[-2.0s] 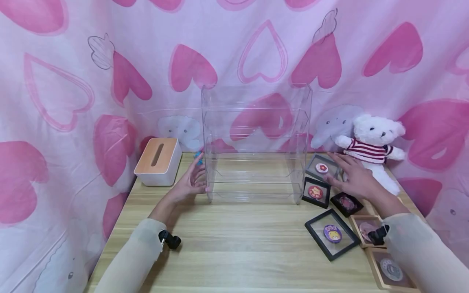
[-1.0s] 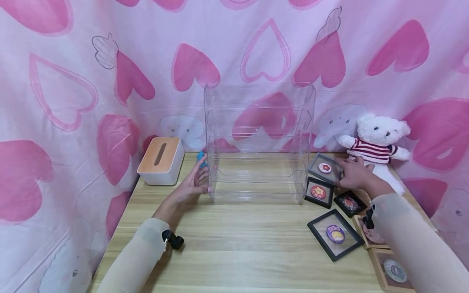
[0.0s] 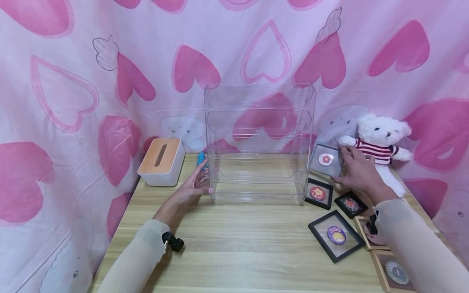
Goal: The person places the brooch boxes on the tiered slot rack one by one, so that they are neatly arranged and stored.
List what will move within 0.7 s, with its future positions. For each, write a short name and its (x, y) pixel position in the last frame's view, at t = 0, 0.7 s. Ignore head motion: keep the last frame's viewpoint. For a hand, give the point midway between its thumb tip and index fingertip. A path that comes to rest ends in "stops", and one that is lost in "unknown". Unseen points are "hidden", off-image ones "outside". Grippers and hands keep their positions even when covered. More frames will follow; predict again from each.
gray brooch box with red flower badge: (325, 160) (331, 148)
right hand: (338, 162) (345, 154)

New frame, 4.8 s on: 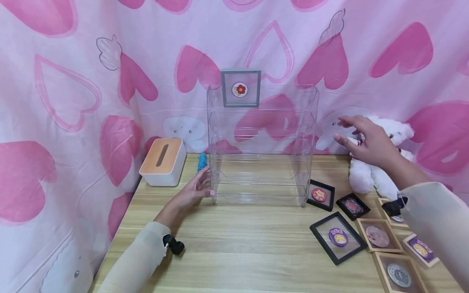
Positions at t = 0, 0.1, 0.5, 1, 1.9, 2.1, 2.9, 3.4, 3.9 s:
large black brooch box with purple badge: (339, 238) (339, 238) (339, 238) (339, 238) (338, 237) (338, 236) (332, 212) (338, 170) (331, 125)
right hand: (339, 127) (341, 134) (348, 163) (345, 195) (336, 220) (338, 217) (345, 197) (358, 156) (354, 109)

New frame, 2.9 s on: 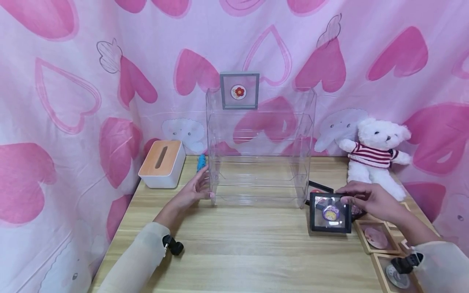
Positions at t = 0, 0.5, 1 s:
large black brooch box with purple badge: (331, 213) (335, 171) (328, 126)
right hand: (344, 198) (356, 158) (351, 111)

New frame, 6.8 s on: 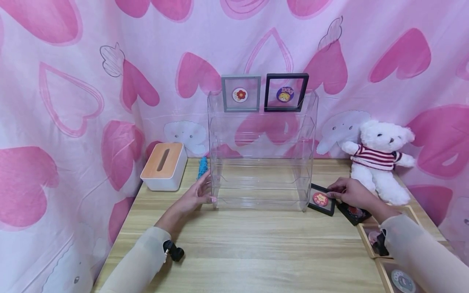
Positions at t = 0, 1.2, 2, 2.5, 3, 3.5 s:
small black brooch box with red and yellow badge: (321, 199) (330, 184) (343, 157) (343, 143) (322, 126) (287, 118)
right hand: (330, 193) (343, 175) (360, 148) (362, 132) (338, 115) (301, 106)

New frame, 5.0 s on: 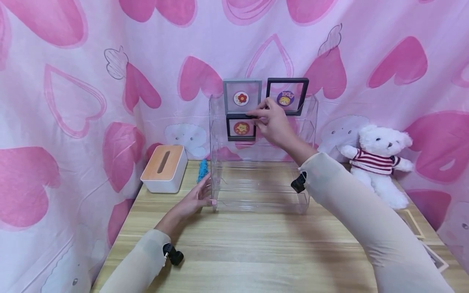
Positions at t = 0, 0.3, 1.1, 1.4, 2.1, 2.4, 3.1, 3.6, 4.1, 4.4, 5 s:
right hand: (251, 117) (251, 117) (264, 117) (278, 117) (318, 131) (334, 146) (361, 199) (378, 225) (384, 235) (383, 234) (383, 227)

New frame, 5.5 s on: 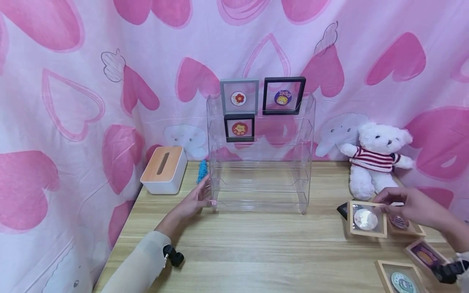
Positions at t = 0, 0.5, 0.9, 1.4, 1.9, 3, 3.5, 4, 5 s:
wood-colored brooch box with pale pink badge: (367, 220) (355, 190) (344, 168) (316, 139) (292, 114) (281, 129) stops
right hand: (382, 209) (374, 180) (363, 158) (335, 129) (310, 106) (293, 118) (299, 115) (326, 125) (355, 193)

